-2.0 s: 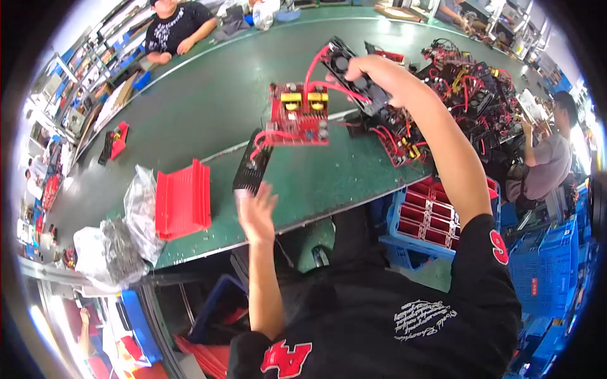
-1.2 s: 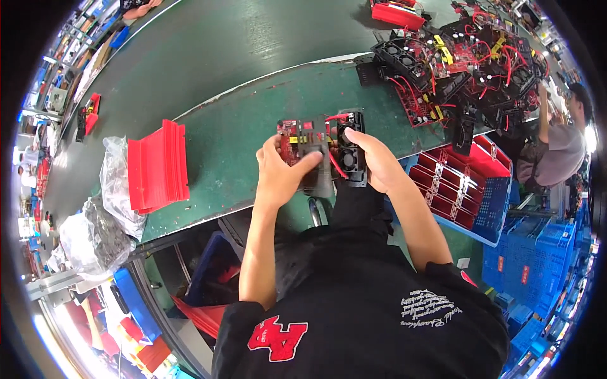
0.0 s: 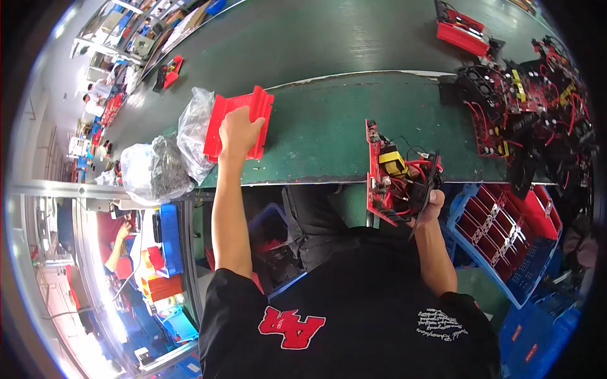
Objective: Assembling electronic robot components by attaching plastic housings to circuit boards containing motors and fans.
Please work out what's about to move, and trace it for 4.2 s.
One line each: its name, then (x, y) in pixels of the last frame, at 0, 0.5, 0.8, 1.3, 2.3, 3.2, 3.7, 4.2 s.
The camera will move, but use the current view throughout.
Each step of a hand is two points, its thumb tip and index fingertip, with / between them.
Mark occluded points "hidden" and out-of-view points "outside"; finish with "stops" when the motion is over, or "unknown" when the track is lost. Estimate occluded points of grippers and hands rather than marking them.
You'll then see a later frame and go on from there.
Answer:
red circuit board with black fan and socket panels: (391, 176) (440, 193) (428, 184) (407, 179) (410, 173) (415, 169) (410, 165) (413, 169)
red ribbed housing shell: (239, 125) (356, 147) (358, 147) (359, 147) (356, 145) (351, 142) (345, 141) (347, 145)
left hand: (264, 116)/(243, 117) (348, 187)/(346, 184) (346, 182)/(356, 135) (352, 186)/(371, 133) (351, 186)/(366, 133) (348, 188)/(361, 133) (345, 189)/(356, 135) (346, 193)/(356, 134)
right hand: (433, 196)/(408, 165) (463, 229)/(461, 204) (444, 225)/(448, 199) (422, 215)/(426, 190) (423, 205)/(426, 181) (420, 207)/(417, 186) (409, 205)/(413, 179) (412, 217)/(415, 192)

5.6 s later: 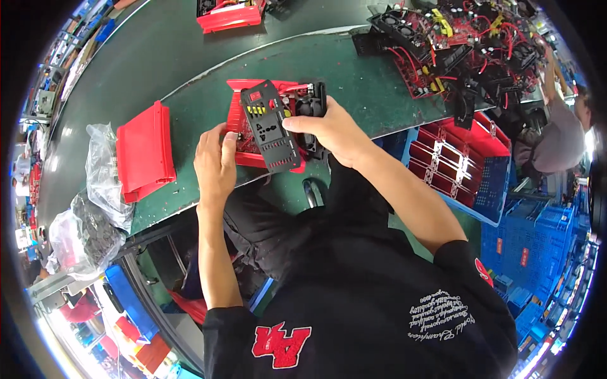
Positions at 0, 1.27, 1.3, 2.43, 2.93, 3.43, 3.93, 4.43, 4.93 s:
red circuit board with black fan and socket panels: (271, 121) (314, 10) (316, 7) outside hidden hidden hidden hidden hidden
red ribbed housing shell: (261, 128) (298, 19) (299, 15) outside outside outside outside hidden hidden
red circuit board with black fan and socket panels: hidden outside outside outside outside (347, 104) (291, 121) (297, 98) (290, 109)
left hand: (231, 133)/(225, 127) (281, 69)/(272, 77) (284, 75)/(273, 79) (272, 150)/(268, 147) (287, 83)/(264, 68) (308, 115)/(292, 117) (351, 127)/(335, 124) (318, 143)/(302, 140) (261, 117)/(261, 120)
right hand: (293, 122)/(293, 106) (309, 24)/(311, 27) (315, 15)/(317, 20) outside outside (375, 66)/(375, 64) (359, 76)/(349, 71) (349, 86)/(338, 91) (326, 114)/(321, 112)

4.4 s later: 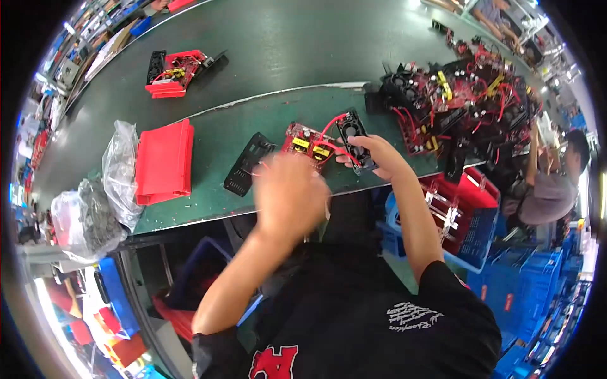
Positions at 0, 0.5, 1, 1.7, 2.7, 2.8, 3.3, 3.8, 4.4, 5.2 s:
red circuit board with black fan and socket panels: (307, 148) (301, 156) (305, 150) (309, 194) (325, 210) (323, 215) (333, 235) (340, 224) (353, 182) (346, 184)
red ribbed housing shell: (164, 162) (164, 162) (164, 162) (164, 162) (122, 155) (115, 160) (204, 169) (268, 162) (288, 166) (290, 165)
left hand: (320, 188)/(307, 184) (273, 158)/(271, 160) (312, 150)/(270, 145) (329, 207)/(288, 203) (97, 170)/(97, 172) (83, 183)/(88, 181) (140, 188)/(152, 173) (269, 195)/(271, 191) (290, 176)/(280, 142) unknown
right hand: (351, 138)/(342, 141) (329, 163)/(325, 160) (319, 171)/(321, 165) (347, 238)/(342, 197) (381, 219)/(353, 180) (379, 223)/(351, 187) (394, 239)/(363, 200) (389, 243)/(375, 206) (371, 220)/(380, 189) (373, 223)/(378, 189)

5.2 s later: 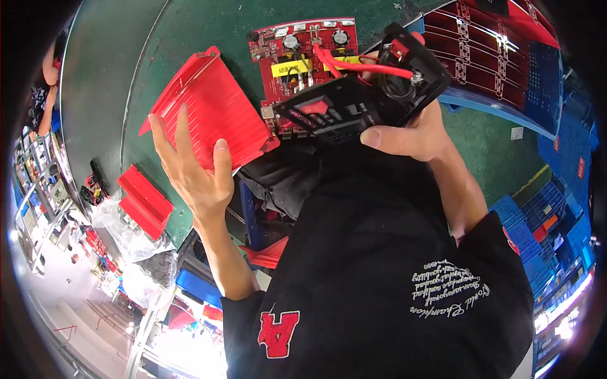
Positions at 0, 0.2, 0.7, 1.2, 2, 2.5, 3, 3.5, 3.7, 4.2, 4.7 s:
red circuit board with black fan and socket panels: (305, 76) (302, 76) (290, 98) (288, 108) (292, 108) (284, 109) (279, 106) (260, 101) (254, 109) (261, 106) (262, 106)
red ribbed housing shell: (209, 114) (211, 111) (205, 121) (202, 126) (204, 123) (204, 124) (201, 126) (198, 122) (195, 125) (189, 133) (191, 132)
right hand: (364, 142)/(354, 67) (368, 140)/(356, 66) (354, 175)/(336, 87) (344, 179)/(328, 102) (355, 174)/(344, 91) (345, 180)/(334, 103) (343, 175)/(321, 86) (310, 159)/(297, 91) (304, 146)/(295, 90) (325, 121)/(314, 83) (324, 121)/(314, 85)

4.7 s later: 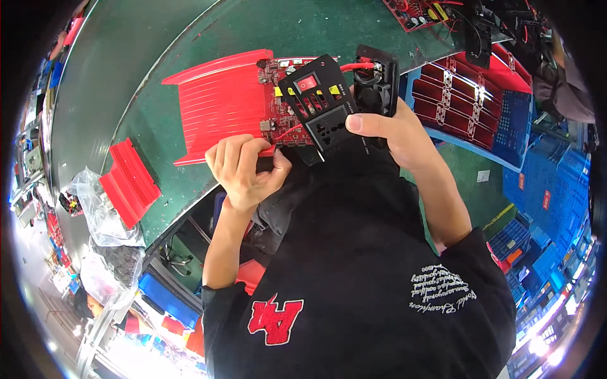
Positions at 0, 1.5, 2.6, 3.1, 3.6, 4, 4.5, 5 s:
red circuit board with black fan and socket panels: (298, 102) (167, 148) (177, 148) (142, 78) hidden hidden hidden hidden
red ribbed housing shell: (222, 108) (143, 156) (174, 165) (159, 81) hidden hidden hidden hidden
red circuit board with black fan and socket panels: hidden hidden outside outside outside outside outside (258, 38)
left hand: (272, 151)/(267, 145) (203, 136)/(167, 129) (176, 113)/(188, 110) (193, 152)/(188, 151) (213, 167)/(207, 164) (208, 168)/(202, 164) (203, 142)/(199, 144) (220, 109)/(210, 81)
right hand: (352, 123)/(341, 98) (272, 101)/(280, 97) (247, 124)/(239, 141) (263, 31)/(251, 43) unknown

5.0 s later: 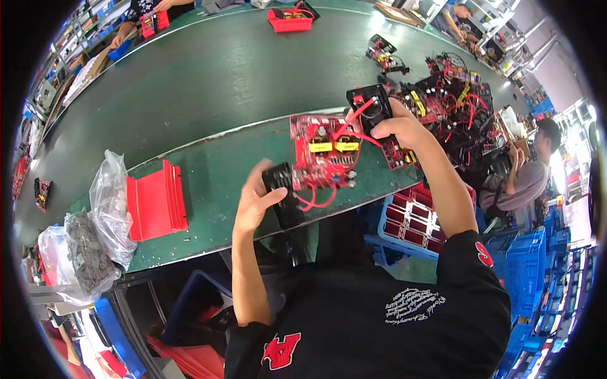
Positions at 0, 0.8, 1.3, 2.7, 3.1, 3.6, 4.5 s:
red circuit board with black fan and socket panels: (324, 152) (331, 209) (323, 204) (339, 207) (337, 206) (338, 204) (334, 195)
red ribbed housing shell: (156, 202) (156, 202) (156, 202) (278, 190) (278, 191) (277, 188) (274, 192)
left hand: (280, 184)/(267, 164) (322, 198)/(304, 179) (320, 209)/(287, 194) (282, 221)/(279, 222) stops
right hand: (379, 135)/(356, 117) (338, 222)/(336, 205) (331, 224)/(332, 203) (366, 227)/(365, 206) (359, 227)/(358, 206) (357, 226)/(360, 207) (354, 219)/(346, 194)

